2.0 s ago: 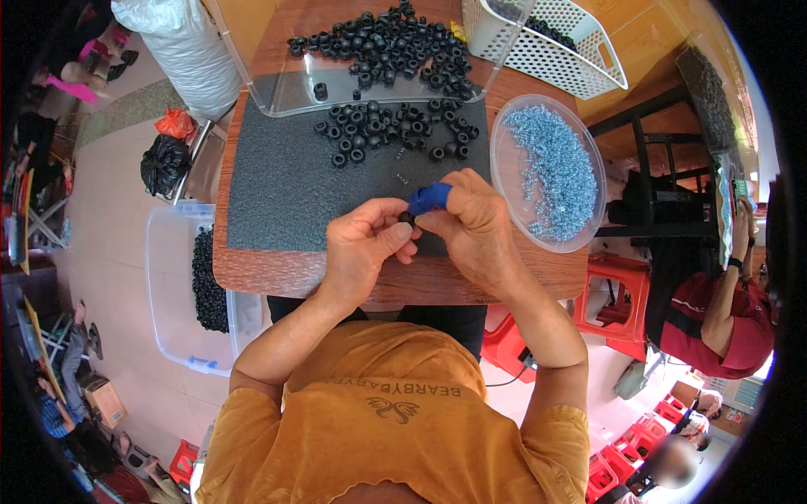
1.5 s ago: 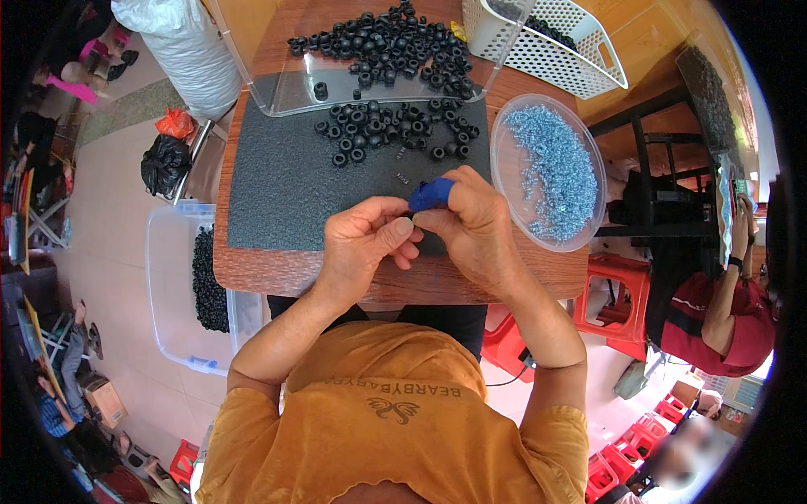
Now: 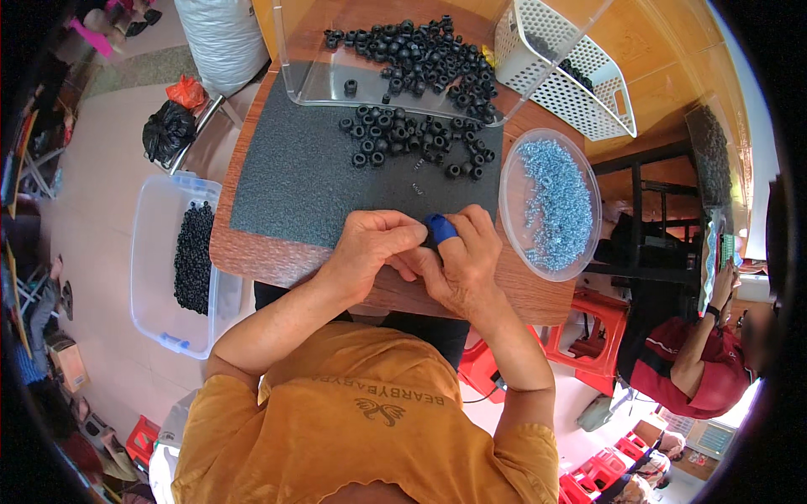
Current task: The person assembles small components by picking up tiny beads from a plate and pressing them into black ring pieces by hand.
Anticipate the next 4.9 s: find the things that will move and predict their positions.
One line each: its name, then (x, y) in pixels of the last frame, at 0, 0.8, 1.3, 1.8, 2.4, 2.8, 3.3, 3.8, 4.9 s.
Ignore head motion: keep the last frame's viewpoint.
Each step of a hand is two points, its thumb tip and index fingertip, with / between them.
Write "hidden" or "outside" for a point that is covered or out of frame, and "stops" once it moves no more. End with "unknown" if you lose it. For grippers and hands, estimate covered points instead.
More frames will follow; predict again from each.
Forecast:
black plastic ring piece: (425, 236) (422, 244) (421, 242) (424, 244) (416, 243) (418, 242) (420, 241) (416, 249) hidden
left hand: (418, 227)/(424, 233) (415, 240)/(419, 262) (414, 240)/(417, 261) (417, 242)/(422, 246) (410, 247)/(406, 248) (407, 249)/(408, 249) (408, 237)/(417, 240) (411, 239)/(414, 255) (360, 171)/(363, 152)
right hand: (420, 249)/(438, 239) (424, 261)/(442, 264) (423, 261)/(440, 264) (420, 258)/(445, 259) (424, 264)/(434, 260) (415, 274)/(430, 270) (417, 254)/(440, 256) (414, 266)/(440, 271) (536, 131)/(548, 131)

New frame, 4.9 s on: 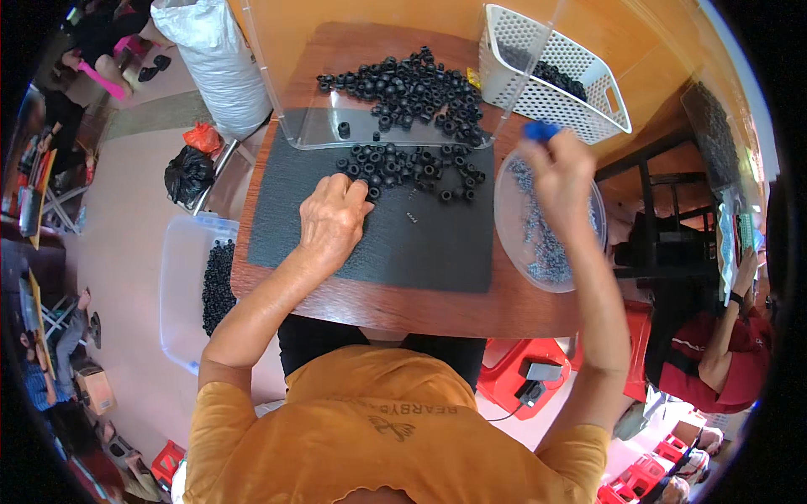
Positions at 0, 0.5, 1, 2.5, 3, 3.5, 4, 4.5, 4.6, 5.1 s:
black plastic ring piece: hidden (376, 230) (385, 236) (404, 251) (408, 252) (413, 257) (416, 259) (402, 240) (401, 239) (403, 229)
small metal spring: (411, 217) hidden hidden (410, 255) hidden hidden hidden hidden hidden hidden
left hand: (365, 204)/(366, 187) (367, 220)/(378, 217) (374, 227)/(386, 222) (398, 242)/(408, 242) (401, 243)/(412, 243) (404, 247)/(420, 247) (409, 251)/(422, 247) (395, 236)/(407, 235) (394, 235)/(406, 234) (397, 226)/(409, 223)
right hand: (525, 148)/(536, 146) (425, 230)/(430, 229) (428, 219)/(434, 221) (413, 263)/(423, 263) (413, 261)/(424, 262) (424, 253)/(433, 254) (428, 249)/(445, 254) (442, 193)/(441, 188) (441, 195)/(443, 191) (413, 238)/(421, 223)

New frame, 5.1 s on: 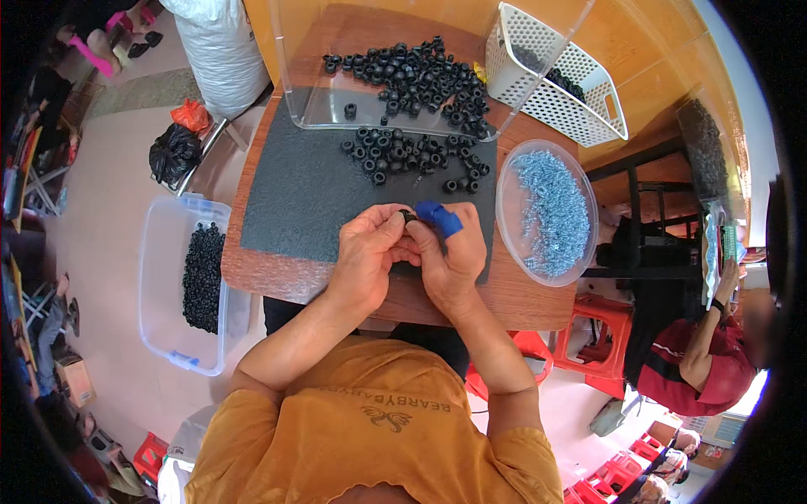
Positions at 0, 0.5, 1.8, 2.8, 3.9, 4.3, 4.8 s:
black plastic ring piece: (405, 217) (400, 231) (415, 248) (422, 259) stops
small black plastic plunger: (412, 218) (409, 235) (426, 249) (431, 255) (429, 257) hidden hidden
left hand: (398, 213)/(409, 211) (398, 230)/(403, 222) (409, 248)/(418, 237) (416, 258)/(423, 248) (419, 259)/(426, 251) (423, 256)/(430, 250) (416, 247)/(423, 253)
right hand: (414, 226)/(423, 211) (411, 250)/(417, 236) (431, 257)/(439, 247) (437, 259)/(443, 249) (432, 264)/(439, 252) (432, 263)/(441, 252) (427, 276)/(448, 244)

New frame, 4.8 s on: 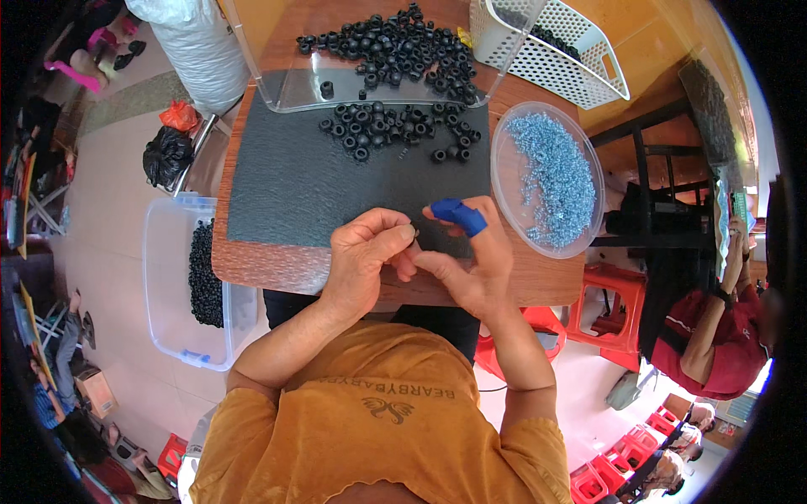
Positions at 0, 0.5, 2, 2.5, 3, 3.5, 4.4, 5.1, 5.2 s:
black plastic ring piece: (415, 233) (419, 231) (551, 102) hidden hidden hidden hidden hidden hidden
black plastic ring piece: (361, 154) (361, 154) (361, 154) (366, 159) (370, 164) (374, 169) (389, 216) (402, 228) (401, 228)
small metal spring: (403, 152) (403, 152) (403, 152) (403, 152) hidden hidden (402, 214) (408, 228) hidden
left hand: (405, 224)/(413, 230) (409, 224)/(416, 228) (354, 184)/(356, 166) (363, 170)/(365, 161) (371, 175)/(373, 168) (377, 176)/(372, 160) (384, 210)/(395, 206) (393, 220)/(403, 216) (393, 220)/(403, 217)
right hand: (418, 254)/(437, 219) (415, 251)/(431, 239) (509, 119)/(533, 122) (537, 59)/(548, 57) (417, 172)/(422, 172) (410, 177)/(420, 176) (415, 219)/(415, 212) (412, 237)/(418, 230) (410, 240)/(415, 232)

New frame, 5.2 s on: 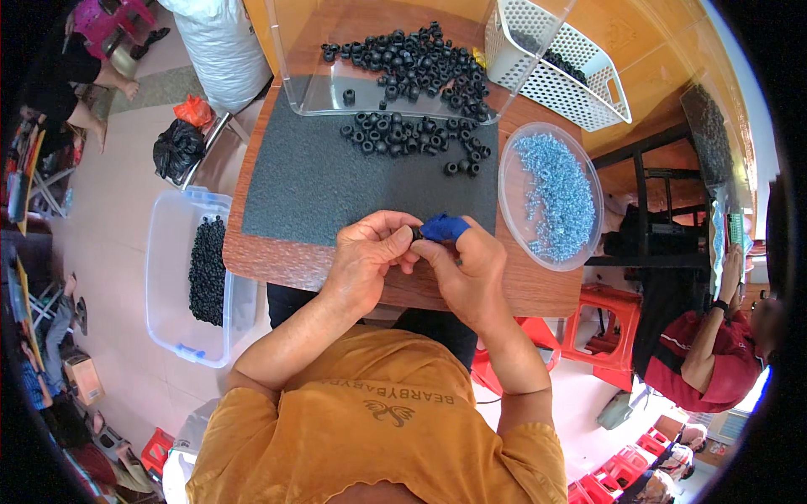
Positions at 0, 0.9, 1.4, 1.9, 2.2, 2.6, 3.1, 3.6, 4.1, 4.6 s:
black plastic ring piece: (415, 233) (416, 239) (420, 240) (408, 226) (400, 217) (407, 210) (398, 215) (403, 216) (412, 228) (417, 233)
small black plastic plunger: hidden hidden hidden hidden hidden (416, 217) (411, 230) (420, 223) (428, 228) (428, 233)
left hand: (407, 225)/(416, 223) (411, 234)/(421, 227) (413, 232)/(426, 227) (399, 220)/(412, 219) (392, 210)/(405, 210) (399, 205)/(407, 202) (401, 217)/(401, 208) (408, 224)/(401, 205) (408, 230)/(414, 215) (415, 236)/(421, 221)
right hand: (423, 245)/(428, 238) (425, 245)/(429, 240) (429, 233)/(439, 231) (445, 165)/(452, 162) (435, 161)/(436, 157) (418, 228)/(430, 212) (415, 240)/(427, 216) (420, 235)/(429, 222) (435, 238)/(442, 226) (436, 240)/(440, 228)

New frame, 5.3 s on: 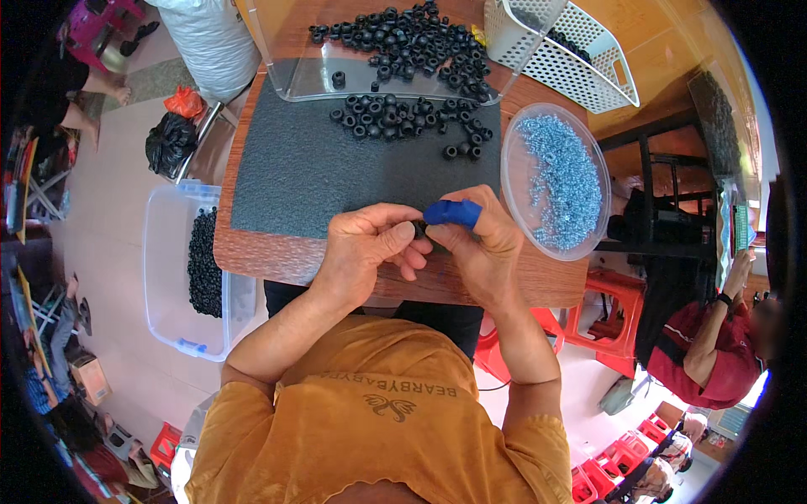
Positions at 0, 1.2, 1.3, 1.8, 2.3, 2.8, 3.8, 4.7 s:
black plastic ring piece: (419, 229) (419, 223) (421, 224) (424, 231) (419, 241) (419, 247) (421, 244) (421, 218)
left hand: (410, 224)/(417, 214) (409, 217)/(414, 219) (409, 219)/(415, 220) (412, 227)/(420, 226) (410, 237)/(419, 231) (412, 242)/(419, 248) (413, 244)/(417, 267) (413, 223)/(426, 217)
right hand: (434, 233)/(437, 218) (405, 251)/(427, 218) (406, 249)/(426, 225) (416, 250)/(442, 251) (420, 252)/(443, 253) (426, 268)/(441, 265) (429, 271)/(446, 266) (426, 236)/(432, 232)

